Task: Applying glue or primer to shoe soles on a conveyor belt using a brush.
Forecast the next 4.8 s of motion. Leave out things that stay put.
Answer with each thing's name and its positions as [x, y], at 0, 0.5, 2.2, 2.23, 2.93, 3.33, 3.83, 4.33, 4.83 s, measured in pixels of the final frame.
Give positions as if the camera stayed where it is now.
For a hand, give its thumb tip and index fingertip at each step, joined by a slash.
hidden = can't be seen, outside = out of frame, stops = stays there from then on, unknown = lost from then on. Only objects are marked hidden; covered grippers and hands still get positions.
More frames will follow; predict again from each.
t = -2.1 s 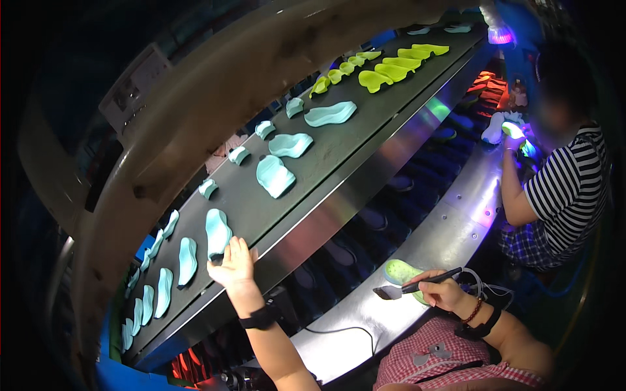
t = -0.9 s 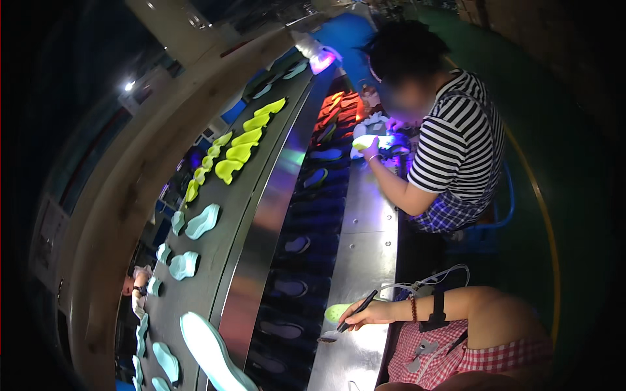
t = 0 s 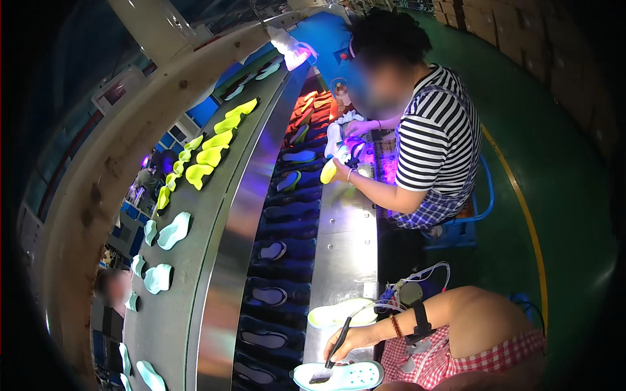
black-handled glue brush: [335, 350] [337, 360] [350, 335] [349, 338] [330, 369] [332, 383] [328, 370] [340, 365] [356, 359]
light blue shoe sole: hidden hidden hidden hidden [352, 387] [348, 379] [346, 379] outside outside
right hand: [336, 360]/[326, 360] [334, 376]/[325, 376] [338, 358]/[329, 358] [338, 359]/[329, 359] [333, 374]/[325, 374] [335, 387]/[326, 386] [337, 380]/[328, 379] [356, 379]/[345, 380] [366, 373]/[355, 376]

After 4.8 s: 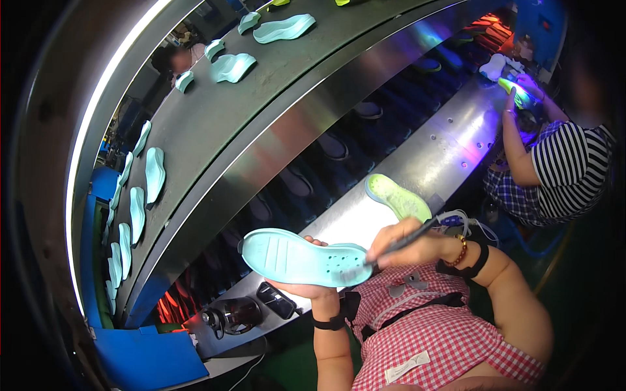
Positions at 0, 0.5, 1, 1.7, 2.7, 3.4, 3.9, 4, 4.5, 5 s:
black-handled glue brush: [389, 250] [380, 253] [394, 260] [426, 266] [388, 255] [404, 255] [394, 247] [396, 262] [422, 260] [432, 249]
light blue shoe sole: [304, 260] [312, 237] [366, 235] [357, 267] [324, 251] [310, 262] [310, 235] [307, 235] [337, 219] [381, 246]
left hand: [265, 278]/[284, 236] [304, 274]/[324, 239] [333, 259]/[356, 245] [297, 279]/[324, 266] [286, 267]/[314, 226] [267, 287]/[292, 236] [301, 270]/[313, 233] [299, 266]/[310, 230] [311, 243]/[337, 221] [352, 247]/[369, 244]
right hand: [381, 270]/[371, 264] [382, 258]/[372, 254] [393, 277]/[380, 273] [423, 279]/[409, 276] [385, 270]/[374, 264] [402, 268]/[389, 265] [389, 254]/[379, 248] [391, 276]/[378, 271] [421, 278]/[404, 277] [433, 260]/[418, 266]

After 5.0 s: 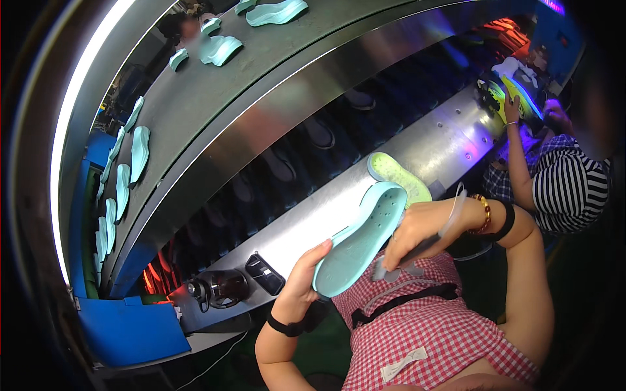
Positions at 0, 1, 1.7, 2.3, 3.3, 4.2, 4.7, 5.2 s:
black-handled glue brush: [411, 254] [396, 227] [412, 183] [413, 181] [407, 183] [359, 225] [384, 237] [399, 237]
light blue shoe sole: [360, 240] [333, 215] [184, 78] [177, 105] stops
light blue shoe sole: [220, 50] [220, 50] [220, 50] [231, 45] [352, 222] [329, 223] [351, 237] [310, 238]
left hand: [329, 239]/[348, 237] [305, 238]/[323, 222] [187, 65]/[192, 64] [252, 54]/[236, 56] [319, 222]/[358, 207] [295, 229]/[318, 203] [309, 240]/[332, 211] [272, 256]/[296, 210]
right hand: [409, 266]/[394, 270] [402, 230]/[391, 223] [419, 182]/[408, 178] [418, 179]/[408, 176] [409, 188]/[401, 177] [357, 235]/[347, 223] [383, 251]/[371, 245] [395, 254]/[382, 248]

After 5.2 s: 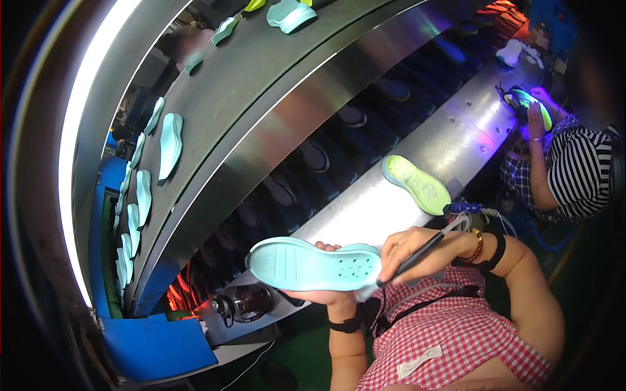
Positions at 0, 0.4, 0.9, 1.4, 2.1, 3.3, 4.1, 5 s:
black-handled glue brush: [403, 266] [397, 248] [418, 268] [431, 252] [396, 262] [404, 250] [427, 263] [425, 243]
light blue shoe sole: [315, 266] [314, 258] [375, 224] [383, 250] [352, 254] [324, 235] [392, 232] [380, 244]
left hand: [279, 287]/[298, 241] [274, 285]/[296, 236] [338, 243]/[364, 229] [339, 266]/[363, 254] [309, 258]/[342, 227] [312, 270]/[329, 234] [360, 240]/[379, 230] [356, 257]/[374, 244]
right hand: [399, 283]/[385, 278] [397, 258]/[385, 253] [418, 282]/[401, 280] [435, 263]/[421, 264] [396, 273]/[385, 265] [401, 262]/[390, 255] [433, 272]/[416, 275] [429, 256]/[413, 252]

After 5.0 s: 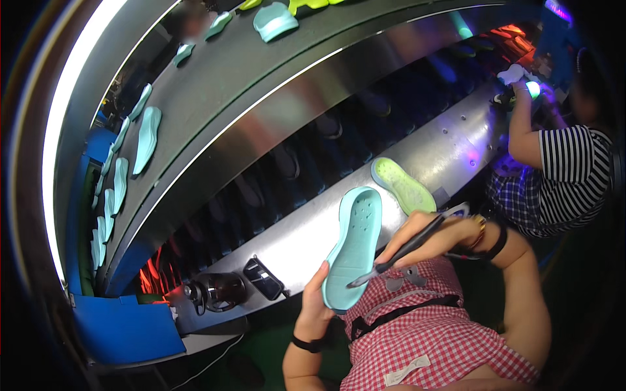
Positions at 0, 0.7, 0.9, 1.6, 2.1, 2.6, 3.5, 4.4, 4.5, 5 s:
black-handled glue brush: [396, 256] [432, 195] [421, 189] [420, 188] [420, 186] [421, 184] [358, 234] [384, 225] [396, 247] [388, 222]
light blue shoe sole: [352, 249] [260, 172] [200, 81] stops
light blue shoe sole: [275, 22] [275, 22] [275, 22] [276, 18] [306, 19] [260, 203] [343, 232] [315, 234] [309, 241] [310, 218]
left hand: [325, 261]/[345, 250] [228, 212]/[265, 173] [175, 126]/[206, 99] [285, 43]/[271, 35] [301, 46]/[285, 50] [248, 263]/[257, 231] [311, 234]/[333, 212] [273, 259]/[295, 214] [267, 263]/[288, 216] [277, 253]/[300, 210]
right hand: [400, 271]/[383, 264] [440, 197]/[427, 189] [427, 190]/[417, 182] [424, 190]/[414, 184] [421, 189]/[413, 178] [423, 187]/[418, 178] [358, 243]/[352, 233] [381, 245]/[369, 235] [388, 258]/[375, 251] [386, 231]/[375, 226]

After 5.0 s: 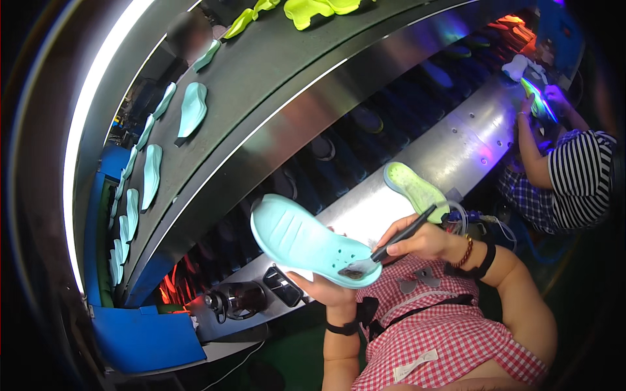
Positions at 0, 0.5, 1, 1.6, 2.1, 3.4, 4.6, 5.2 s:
black-handled glue brush: [391, 243] [417, 275] [428, 269] [400, 250] [398, 246] [410, 257] [438, 250] [440, 228]
light blue shoe sole: [313, 243] [374, 231] [381, 261] [352, 264] [356, 262] [330, 236] [398, 240] [385, 248]
left hand: [284, 277]/[304, 235] [336, 255]/[363, 241] [336, 277]/[359, 264] [312, 257]/[344, 230] [305, 267]/[335, 231] [318, 270]/[324, 239] [374, 246]/[385, 232] [367, 253]/[374, 240]
right hand: [389, 253]/[378, 248] [408, 282]/[392, 279] [427, 281]/[412, 279] [395, 262]/[386, 254] [397, 272]/[386, 262] [408, 274]/[397, 267] [446, 261]/[429, 267] [448, 234]/[431, 239]

